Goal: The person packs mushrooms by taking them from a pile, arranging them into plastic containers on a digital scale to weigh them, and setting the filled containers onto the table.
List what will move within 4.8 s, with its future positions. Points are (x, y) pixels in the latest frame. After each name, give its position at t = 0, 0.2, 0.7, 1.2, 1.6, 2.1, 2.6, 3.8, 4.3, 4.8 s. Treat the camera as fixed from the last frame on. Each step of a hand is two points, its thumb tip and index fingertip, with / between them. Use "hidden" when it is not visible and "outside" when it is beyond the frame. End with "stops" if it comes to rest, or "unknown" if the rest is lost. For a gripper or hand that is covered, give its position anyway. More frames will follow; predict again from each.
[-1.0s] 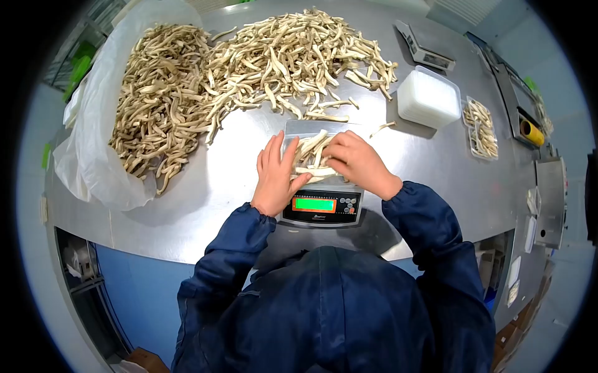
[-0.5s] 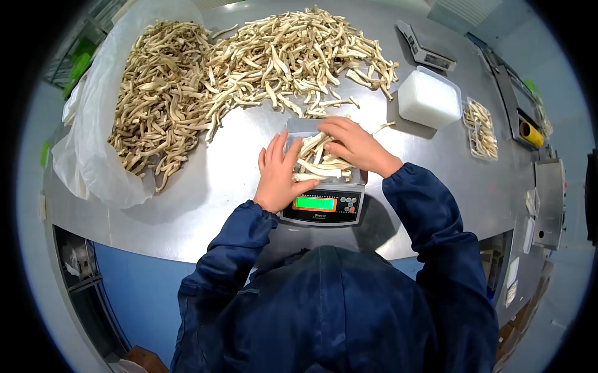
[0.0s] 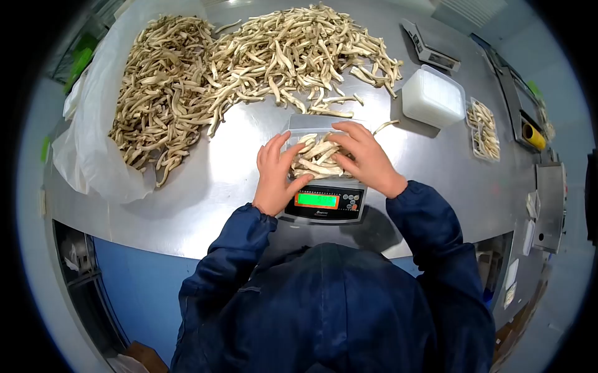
clear plastic container filled with mushrooms: (320, 155) (320, 155) (320, 155) (320, 155) (320, 155) (320, 155) (320, 155) (322, 154) (461, 168) (486, 184)
left hand: (309, 178)/(301, 145) (305, 177)/(301, 159) (306, 173)/(301, 157) (318, 180)/(312, 132) (297, 174)/(292, 140) (288, 185)/(279, 150) (310, 183)/(295, 141) (231, 180)/(223, 161) (234, 165)/(227, 148) (226, 167)/(218, 151)
right hand: (337, 157)/(333, 136) (334, 155)/(326, 146) (320, 155)/(319, 140) (327, 168)/(322, 136) (349, 170)/(348, 155) (343, 161)/(343, 153) (354, 150)/(352, 138) (351, 135)/(350, 133) (474, 194)/(472, 193) (476, 200)/(478, 200)

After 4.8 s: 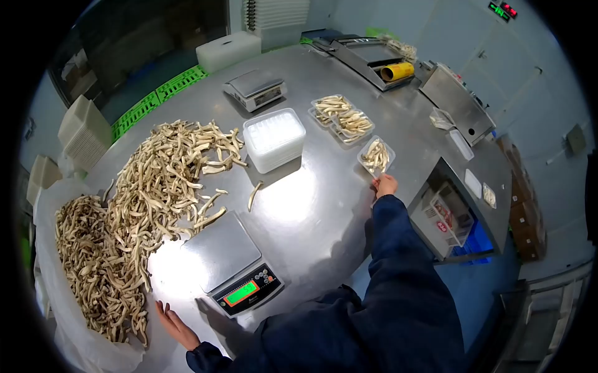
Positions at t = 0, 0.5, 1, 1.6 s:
clear plastic container filled with mushrooms: (377, 156) (366, 150) hidden hidden
left hand: (168, 311)/(157, 302) (191, 317)/(184, 311) (193, 317)/(187, 311) (197, 317)/(187, 312)
right hand: (379, 175)/(381, 173) (361, 156)/(364, 153) (283, 143)/(284, 141) (281, 142)/(275, 139)

